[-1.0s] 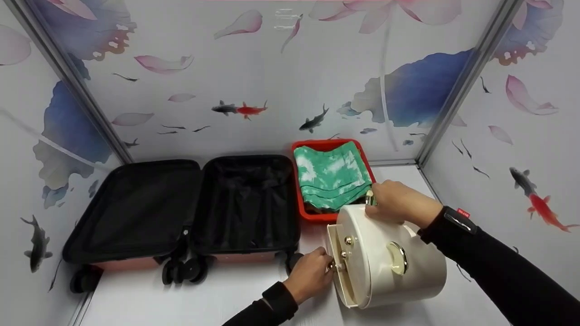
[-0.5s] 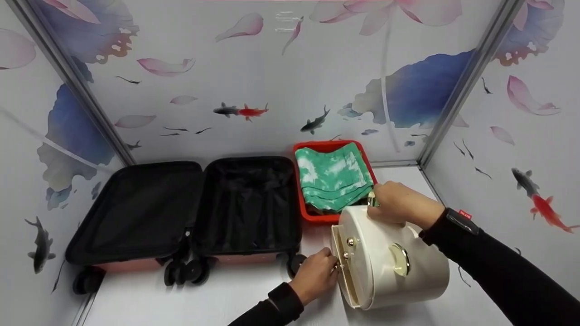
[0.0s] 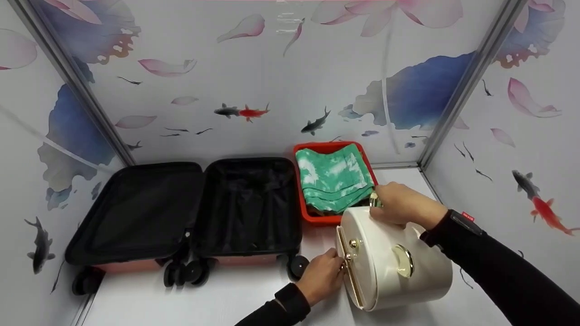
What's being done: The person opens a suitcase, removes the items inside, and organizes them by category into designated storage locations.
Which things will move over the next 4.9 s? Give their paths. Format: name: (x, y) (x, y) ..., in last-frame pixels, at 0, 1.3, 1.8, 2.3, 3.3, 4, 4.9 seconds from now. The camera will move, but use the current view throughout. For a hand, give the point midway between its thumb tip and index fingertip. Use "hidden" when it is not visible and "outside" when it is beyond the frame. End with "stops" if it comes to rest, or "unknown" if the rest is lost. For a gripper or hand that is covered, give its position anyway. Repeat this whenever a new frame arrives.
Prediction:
cream cosmetic case with gold knobs: (397, 259) (396, 258) (397, 258) (398, 259) (417, 259) (424, 250) (428, 212)
left hand: (346, 268) (297, 241) (274, 254) stops
right hand: (380, 212) (382, 211) (382, 206) (385, 209) (409, 209) (416, 203) (425, 193)

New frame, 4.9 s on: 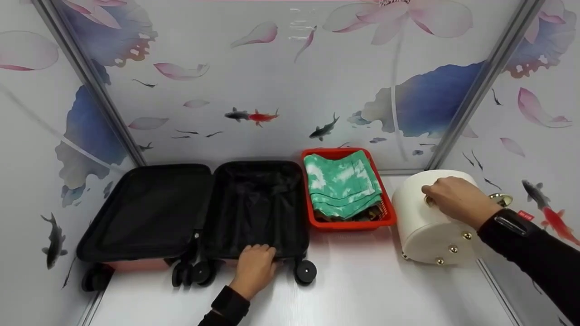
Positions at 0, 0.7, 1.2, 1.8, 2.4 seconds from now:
cream cosmetic case with gold knobs: (438, 220) (425, 196) (422, 185) (420, 179) (419, 179)
right hand: (434, 201) (422, 179) (415, 166) (412, 159) (412, 158)

